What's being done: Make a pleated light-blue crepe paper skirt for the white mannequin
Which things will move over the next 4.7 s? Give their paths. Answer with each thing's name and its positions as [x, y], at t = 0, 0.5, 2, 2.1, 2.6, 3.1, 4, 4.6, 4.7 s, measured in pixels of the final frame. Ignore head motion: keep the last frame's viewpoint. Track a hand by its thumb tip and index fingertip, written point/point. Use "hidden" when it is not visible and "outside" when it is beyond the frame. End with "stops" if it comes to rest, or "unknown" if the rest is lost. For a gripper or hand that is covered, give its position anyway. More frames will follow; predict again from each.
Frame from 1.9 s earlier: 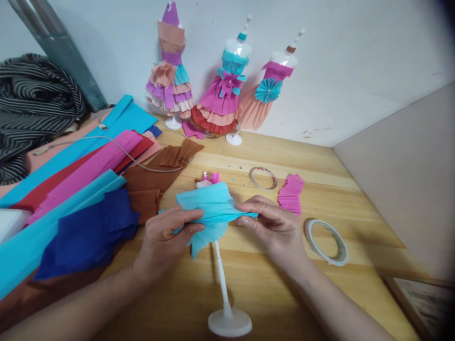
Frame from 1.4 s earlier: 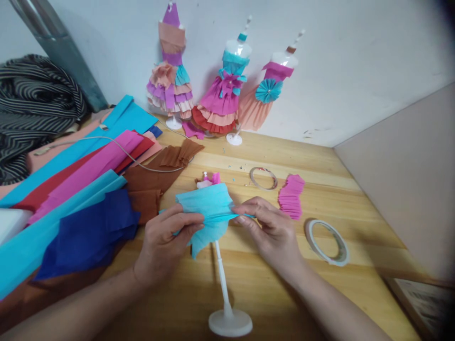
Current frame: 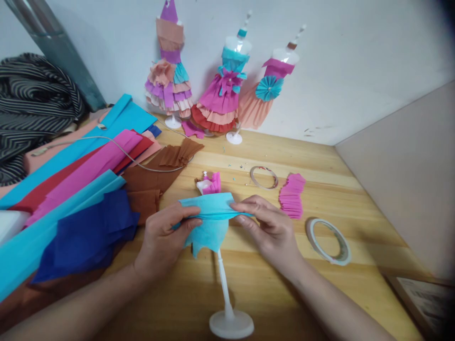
light-blue pleated crepe paper: [213, 208] [212, 209] [218, 215] [218, 215] [217, 212] [216, 213] [215, 217] stops
left hand: [197, 218]/[201, 216] [195, 216]/[197, 213] [198, 224]/[198, 227] [198, 224]/[203, 222] [195, 220]/[200, 214] [195, 219]/[198, 211] [196, 219]/[200, 224] stops
right hand: [239, 216]/[230, 208] [238, 215]/[233, 217] [243, 220]/[255, 229] [244, 221]/[254, 230] [240, 220]/[252, 228] [242, 221]/[250, 230] [243, 223]/[238, 225] [233, 224]/[229, 209] [231, 224]/[228, 213]

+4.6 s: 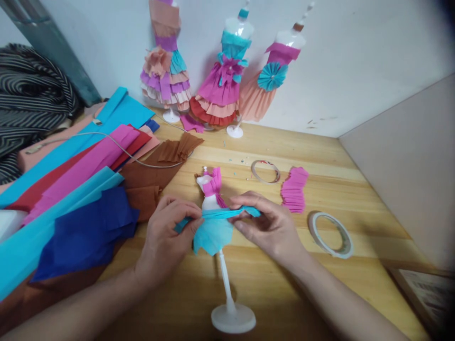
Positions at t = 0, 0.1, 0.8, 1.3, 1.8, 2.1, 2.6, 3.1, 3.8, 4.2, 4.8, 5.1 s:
light-blue pleated crepe paper: [219, 214] [219, 215] [223, 239] [223, 231] [223, 229] [223, 226] [225, 223] [232, 203] [225, 211] [219, 212] stops
left hand: [199, 217]/[201, 223] [200, 217]/[201, 223] [225, 243]/[221, 239] [220, 235]/[216, 233] [212, 227]/[210, 233] [210, 225]/[212, 231] [211, 227]/[214, 231] [208, 241]/[206, 249] [187, 213]/[191, 221] [207, 218]/[212, 218] [194, 203]/[189, 211] [209, 239]/[196, 181]
right hand: [234, 220]/[230, 205] [232, 220]/[229, 210] [228, 240]/[229, 246] [232, 228]/[234, 231] [229, 231]/[228, 227] [231, 228]/[234, 228] [239, 219]/[240, 220] [256, 213]/[255, 212] [254, 215]/[249, 215] [240, 220]/[238, 220] [247, 212]/[245, 213] [245, 214]/[243, 214]

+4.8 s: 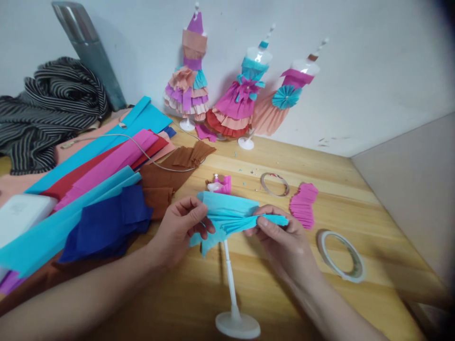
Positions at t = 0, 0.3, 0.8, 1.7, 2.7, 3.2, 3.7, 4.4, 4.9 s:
left hand: [210, 204]/[203, 212] [223, 239]/[211, 185] [228, 252]/[220, 211] [233, 243]/[222, 223] [225, 233]/[220, 228] [222, 229]/[215, 227] [217, 223]/[216, 210] [215, 223]/[215, 214] [214, 222]/[212, 223]
right hand: [259, 219]/[256, 220] [257, 221]/[254, 221] [250, 222]/[248, 222] [248, 229]/[245, 231] [250, 231]/[248, 230] [251, 234]/[250, 231] stops

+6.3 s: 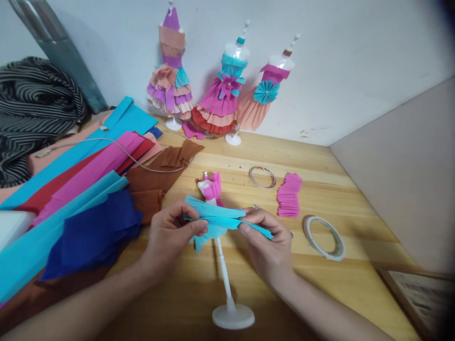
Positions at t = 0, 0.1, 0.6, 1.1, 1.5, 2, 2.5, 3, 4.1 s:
light-blue pleated crepe paper: [220, 216] [222, 217] [227, 226] [227, 232] [230, 234] [236, 240] [234, 239] [234, 241] [231, 233]
left hand: [207, 222]/[198, 225] [207, 225]/[199, 227] [214, 236]/[201, 237] [214, 237]/[203, 246] [216, 241]/[204, 244] [216, 243]/[212, 243] [215, 241]/[221, 231] [215, 241]/[213, 246] [213, 241]/[209, 248]
right hand: [243, 227]/[243, 227] [244, 230]/[245, 229] [250, 240]/[253, 242] [250, 255]/[254, 261] [256, 253]/[258, 262] [261, 262]/[269, 272] [262, 259]/[258, 246] [260, 254]/[257, 252] [263, 260]/[262, 264]

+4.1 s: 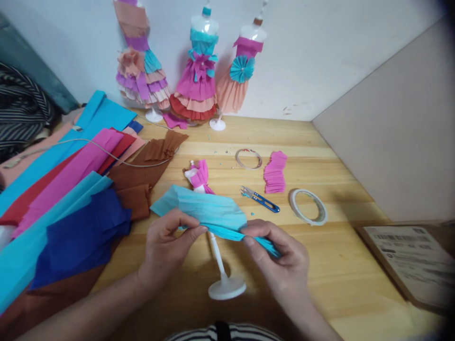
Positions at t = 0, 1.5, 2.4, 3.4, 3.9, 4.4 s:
light-blue pleated crepe paper: [218, 215] [224, 222] stops
left hand: [201, 226]/[198, 233] [206, 231]/[199, 239] [208, 233]/[200, 239] [203, 229]/[201, 228] [204, 228]/[206, 222] [204, 229]/[210, 231]
right hand: [248, 235]/[246, 239] [255, 232]/[254, 237] [255, 230]/[254, 234] [253, 229]/[244, 217] [253, 230]/[244, 216] [255, 225]/[247, 223]

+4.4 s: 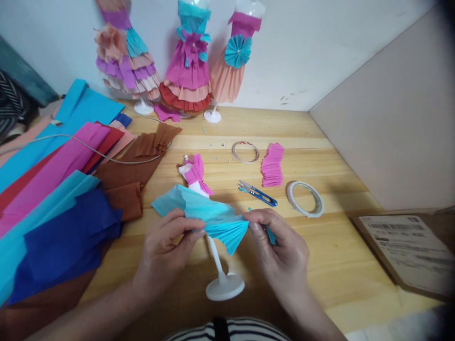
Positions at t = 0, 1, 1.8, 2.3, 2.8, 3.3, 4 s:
left hand: [200, 229]/[205, 230] [201, 233]/[199, 235] [197, 231]/[207, 232] [199, 234]/[198, 242] [201, 233]/[200, 242] [198, 233]/[201, 228] [154, 221]/[174, 209]
right hand: [253, 222]/[244, 221] [255, 226]/[247, 222] [254, 223]/[246, 223] [254, 225]/[247, 225] [256, 229]/[247, 229] [251, 228]/[243, 225] [260, 225]/[258, 228]

